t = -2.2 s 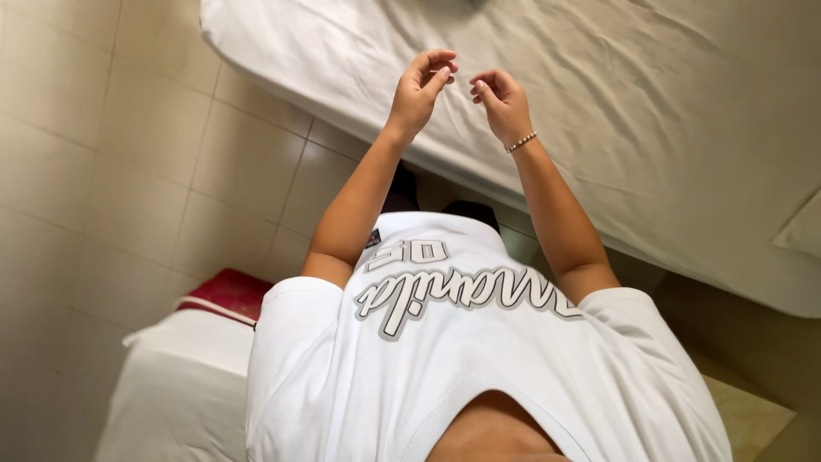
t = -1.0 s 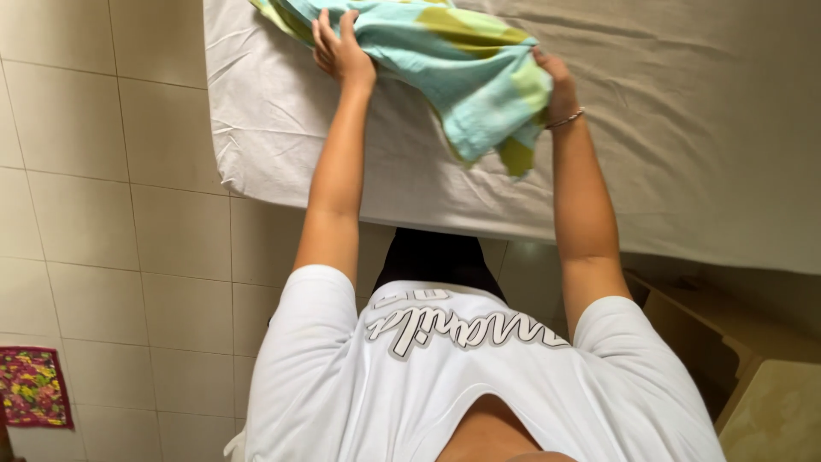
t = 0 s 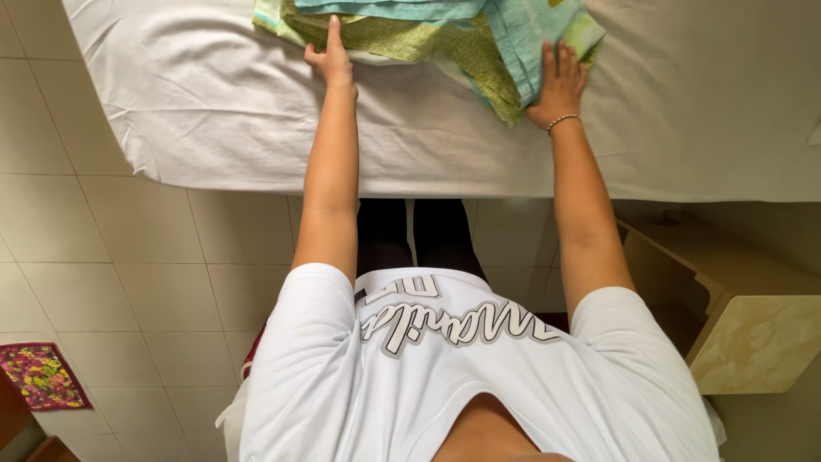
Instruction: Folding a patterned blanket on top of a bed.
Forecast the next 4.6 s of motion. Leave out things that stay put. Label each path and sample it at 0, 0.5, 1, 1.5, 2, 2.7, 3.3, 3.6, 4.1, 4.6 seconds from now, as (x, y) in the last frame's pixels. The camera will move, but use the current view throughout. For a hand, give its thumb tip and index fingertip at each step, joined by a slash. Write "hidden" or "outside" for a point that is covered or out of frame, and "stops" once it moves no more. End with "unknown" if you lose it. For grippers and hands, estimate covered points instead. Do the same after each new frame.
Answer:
green and turquoise patterned blanket: (430, 32) (419, 29) (445, 29) (436, 12) (445, 6) (454, 19) (433, 66) (434, 40) (458, 69) (428, 82)
right hand: (533, 105)/(549, 38) (562, 55)/(563, 49) (556, 43)/(580, 32) (546, 39)/(561, 33) (485, 14)/outside (592, 43)/(599, 43) (395, 145)/(397, 113) (372, 58)/(396, 14) (614, 91)/(622, 105) (416, 118)/(421, 96)

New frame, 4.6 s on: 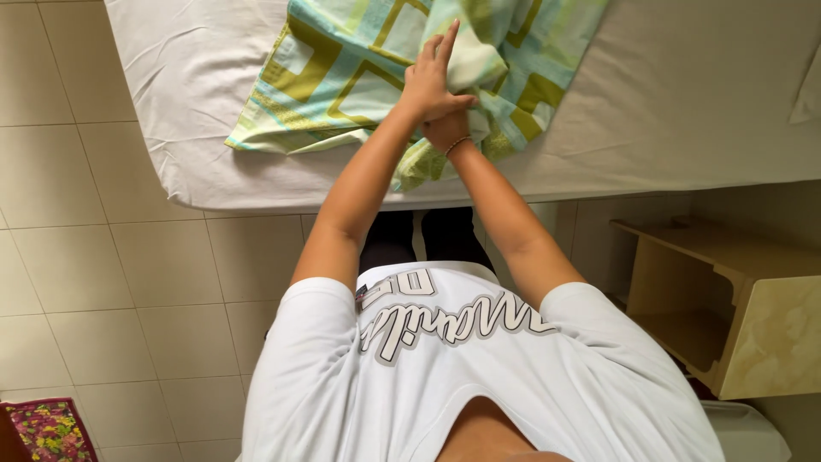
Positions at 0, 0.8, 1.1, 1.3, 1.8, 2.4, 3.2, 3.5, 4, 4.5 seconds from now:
green and turquoise patterned blanket: (430, 71) (417, 12) (420, 23) (411, 26) (415, 45) (423, 58) (409, 30) (404, 27) (402, 30) (399, 35)
left hand: (471, 100)/(456, 26) (387, 32)/(392, 25) (382, 69)/(377, 61) (362, 70)/(358, 69) (371, 88)/(368, 85) (401, 117)/(396, 117) (373, 76)/(362, 74) (379, 73)/(376, 74) (380, 72)/(367, 77) (373, 79)/(373, 80)
right hand: (421, 112)/(424, 90) (438, 37)/(436, 30) (461, 19)/(460, 18) (459, 13)/(457, 12) (456, 56)/(456, 45) (478, 57)/(485, 49) (466, 18)/(473, 9) (462, 25)/(474, 12) (446, 29)/(452, 17) (439, 27)/(436, 25)

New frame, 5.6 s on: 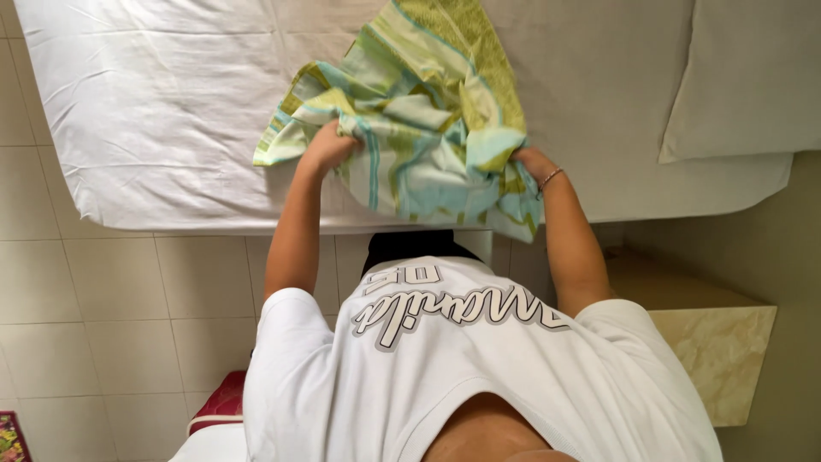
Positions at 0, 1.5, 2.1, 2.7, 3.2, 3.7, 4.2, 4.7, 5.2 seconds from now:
green and turquoise patterned blanket: (417, 115) (461, 31) (448, 51) (418, 126) (411, 173) (417, 145) (423, 133) (418, 143) (442, 173)
left hand: (359, 140)/(361, 122) (286, 47)/(292, 41) (251, 43)/(252, 47) (239, 156)/(237, 146) (254, 187)/(255, 174) (269, 162)/(267, 160) (258, 177)/(257, 176) (279, 164)/(278, 162) (367, 169)/(358, 173)
right hand: (506, 150)/(497, 143) (608, 124)/(606, 112) (628, 145)/(621, 146) (562, 219)/(551, 211) (530, 239)/(547, 216) (540, 224)/(535, 223) (533, 242)/(540, 244) (471, 211)/(485, 203) (349, 198)/(374, 157)

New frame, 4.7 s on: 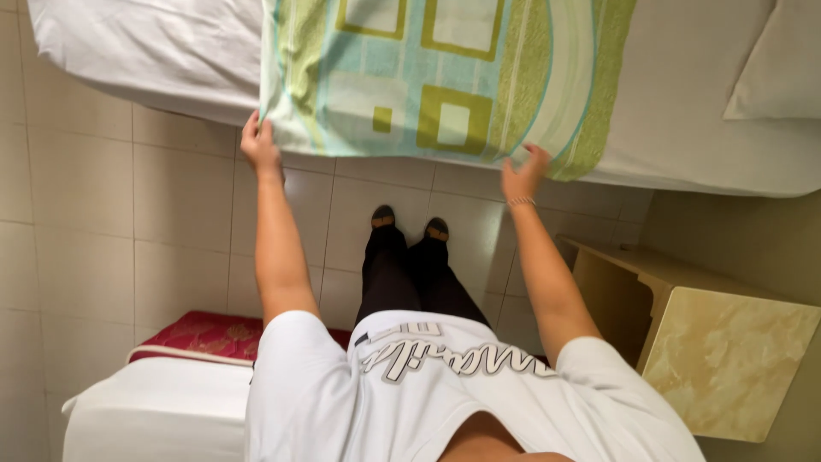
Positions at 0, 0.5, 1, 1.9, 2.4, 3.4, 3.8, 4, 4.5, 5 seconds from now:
green and turquoise patterned blanket: (436, 74) (472, 106) (463, 118) (484, 141) (490, 106) (499, 0) stops
left hand: (267, 117)/(266, 114) (373, 109)/(363, 116) (528, 100)/(519, 105) (429, 150)/(445, 120) (404, 158)/(410, 150) (395, 204)/(398, 197) (197, 255)/(199, 246) (107, 246)/(110, 237) outside outside
right hand: (507, 157)/(525, 145) (354, 151)/(380, 91) (502, 110)/(504, 105) (555, 156)/(554, 158) (548, 168)/(554, 171) (439, 196)/(437, 192) (240, 193)/(239, 195) (159, 173)/(159, 177) outside outside

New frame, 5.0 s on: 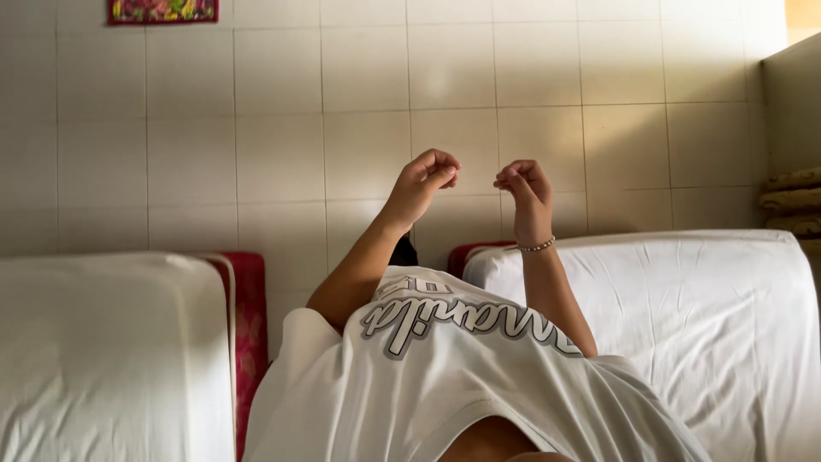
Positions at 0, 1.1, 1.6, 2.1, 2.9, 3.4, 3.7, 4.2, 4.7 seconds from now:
green and turquoise patterned blanket: (596, 424) (596, 424) (596, 424) (596, 424) (596, 424) (596, 424) (596, 424) (596, 424) outside
left hand: (451, 169)/(455, 169) outside outside outside outside outside outside outside outside
right hand: (512, 171)/(509, 172) outside outside outside outside outside outside outside outside

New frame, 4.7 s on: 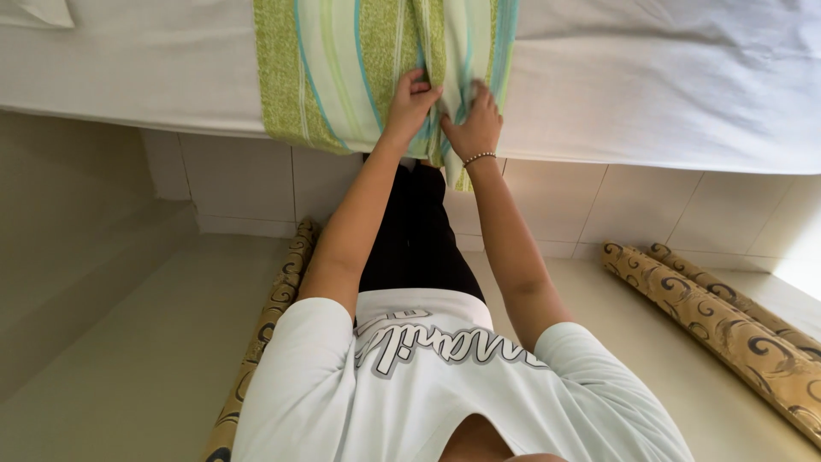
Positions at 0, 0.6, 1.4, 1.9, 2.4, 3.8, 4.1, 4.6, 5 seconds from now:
green and turquoise patterned blanket: (385, 64) (385, 69) (377, 93) (379, 85) (390, 77) (373, 76) (382, 70) (385, 42) (386, 46)
left hand: (438, 88)/(423, 70) (405, 88)/(403, 93) (325, 149)/(329, 132) (282, 162)/(283, 166) (303, 134)/(260, 119) (296, 166)/(294, 152) (280, 154)/(283, 138) (303, 172)/(299, 165) (315, 152)/(308, 141)
right hand: (441, 121)/(478, 83) (435, 158)/(437, 151) (425, 178)/(442, 153) (440, 181)/(434, 169) (462, 129)/(503, 122) (456, 172)/(461, 168) (473, 161)/(471, 159) (452, 184)/(464, 182) (449, 167)/(449, 163)

